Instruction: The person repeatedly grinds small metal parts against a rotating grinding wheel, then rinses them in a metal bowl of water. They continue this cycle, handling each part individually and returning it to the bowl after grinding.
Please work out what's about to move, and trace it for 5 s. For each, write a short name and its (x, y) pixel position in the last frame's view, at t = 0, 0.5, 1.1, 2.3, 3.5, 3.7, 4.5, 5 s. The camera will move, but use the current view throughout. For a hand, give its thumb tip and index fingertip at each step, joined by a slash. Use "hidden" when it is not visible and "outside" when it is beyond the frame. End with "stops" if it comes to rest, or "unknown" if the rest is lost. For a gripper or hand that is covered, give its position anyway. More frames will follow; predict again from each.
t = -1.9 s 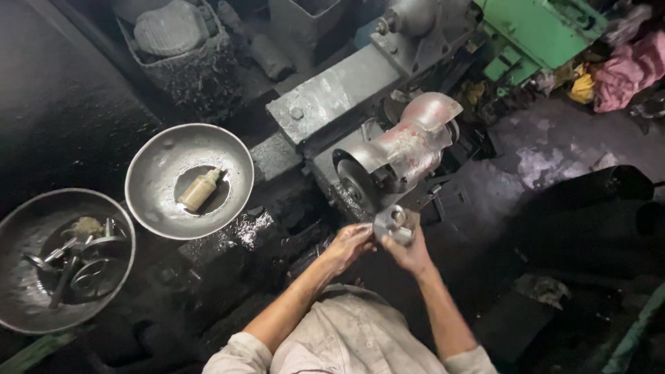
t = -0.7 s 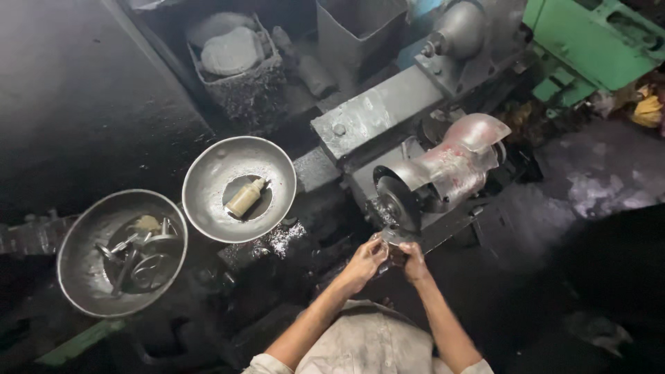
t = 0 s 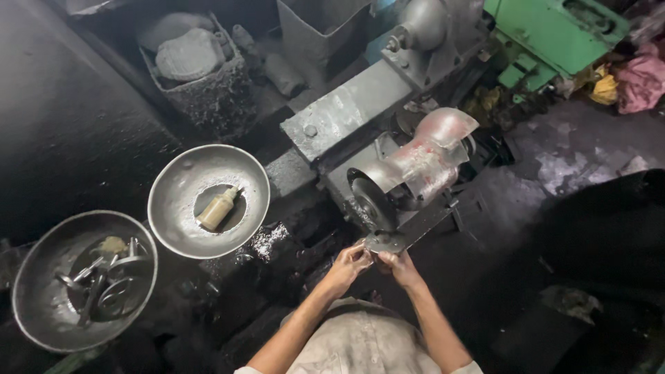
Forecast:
round metal disc with shaft: (386, 245) (407, 244) (390, 236) (390, 233) (386, 237) (387, 237) (387, 238) (393, 240)
left hand: (371, 256)/(375, 256) (391, 253)/(396, 249) (380, 240)/(385, 241) (381, 232)/(382, 241) (377, 236)/(379, 243) (373, 243)/(371, 249) (366, 234)/(378, 241) (374, 236)/(384, 243)
right hand: (383, 254)/(377, 246) (409, 249)/(392, 246) (412, 237)/(384, 230) (416, 232)/(383, 240) (413, 231)/(382, 244) (411, 234)/(379, 247) (375, 246)/(372, 234) (387, 248)/(386, 234)

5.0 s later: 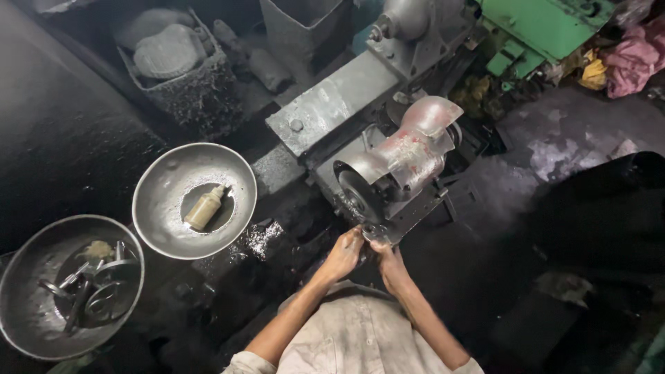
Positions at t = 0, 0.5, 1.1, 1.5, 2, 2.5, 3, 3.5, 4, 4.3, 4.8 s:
round metal disc with shaft: (380, 235) (387, 234) (402, 245) (387, 228) (392, 233) (396, 237) (394, 262) (373, 223) (379, 223) (376, 236) (390, 238)
left hand: (361, 232)/(371, 238) (366, 239)/(377, 240) (376, 251)/(381, 240) (368, 232)/(375, 234) (372, 234)/(380, 231) (375, 233)/(383, 231) (365, 258)/(372, 251) (358, 232)/(361, 227) (366, 228)/(366, 226) (364, 248)/(367, 234) (370, 246)/(374, 235)
right hand: (375, 243)/(374, 229) (376, 245)/(376, 235) (386, 265)/(392, 239) (376, 235)/(385, 202) (377, 245)/(392, 222) (377, 242)/(387, 229) (412, 242)/(377, 244) (395, 223)/(379, 228) (403, 221)/(375, 229) (406, 232)/(378, 233) (379, 248)/(382, 235)

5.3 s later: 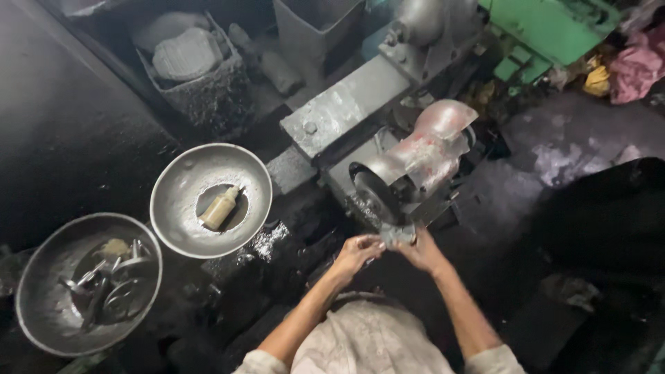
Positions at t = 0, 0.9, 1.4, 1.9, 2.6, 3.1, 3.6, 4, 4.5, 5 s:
round metal disc with shaft: (398, 235) (387, 250) (380, 233) (382, 229) (381, 235) (377, 238) (379, 235) (367, 233) stops
left hand: (381, 246)/(383, 242) (375, 264)/(380, 236) (367, 236)/(373, 223) (371, 240)/(374, 223) (367, 241)/(377, 237) (366, 236)/(377, 239) (365, 240)/(370, 240) (365, 245)/(361, 239) (373, 230)/(365, 228) (369, 248)/(366, 234)
right hand: (394, 242)/(393, 225) (418, 238)/(380, 268) (396, 231)/(379, 245) (391, 230)/(380, 243) (386, 239)/(378, 250) (385, 234)/(382, 253) (382, 239)/(380, 259) (381, 234)/(376, 248) (384, 235)/(382, 250) (387, 238)/(380, 251)

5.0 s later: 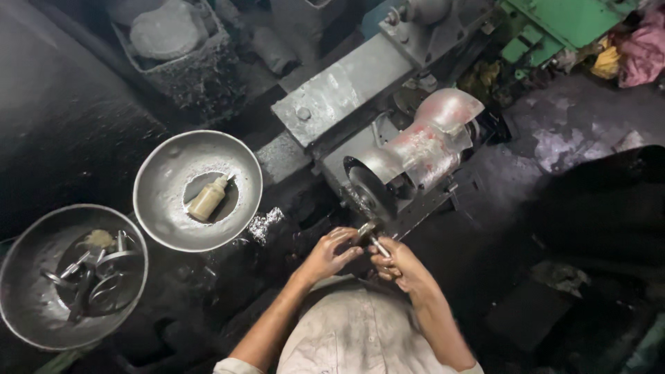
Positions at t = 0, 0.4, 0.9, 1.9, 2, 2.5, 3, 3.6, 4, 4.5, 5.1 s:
left hand: (362, 249)/(360, 234) (363, 248)/(360, 237) (371, 231)/(362, 232) (370, 233)/(361, 234) (373, 233)/(363, 230) (358, 243)/(356, 237) (373, 236)/(366, 232) (366, 238)/(365, 233) (377, 231)/(364, 234) (360, 251)/(358, 239) (357, 240)/(355, 232)

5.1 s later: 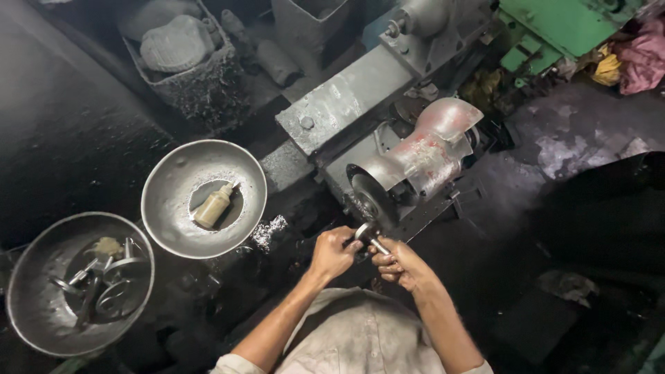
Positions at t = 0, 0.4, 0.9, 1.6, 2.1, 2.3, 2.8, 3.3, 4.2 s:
left hand: (360, 244)/(359, 235) (370, 231)/(362, 228) (370, 241)/(368, 232) (371, 238)/(368, 235) (369, 241)/(362, 238) (370, 239)/(363, 234) stops

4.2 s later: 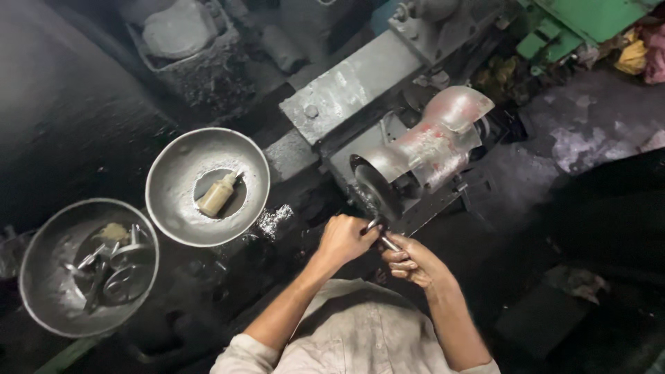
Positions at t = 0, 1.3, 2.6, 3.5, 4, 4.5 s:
left hand: (377, 228)/(367, 234) (371, 239)/(367, 232) (378, 227)/(367, 233) (371, 216)/(393, 221) (365, 209)/(388, 211) (375, 216)/(391, 219)
right hand: (391, 235)/(384, 249) (391, 233)/(385, 247) (395, 233)/(389, 247) (398, 233)/(400, 228) (390, 220)/(391, 211) (395, 227)/(396, 218)

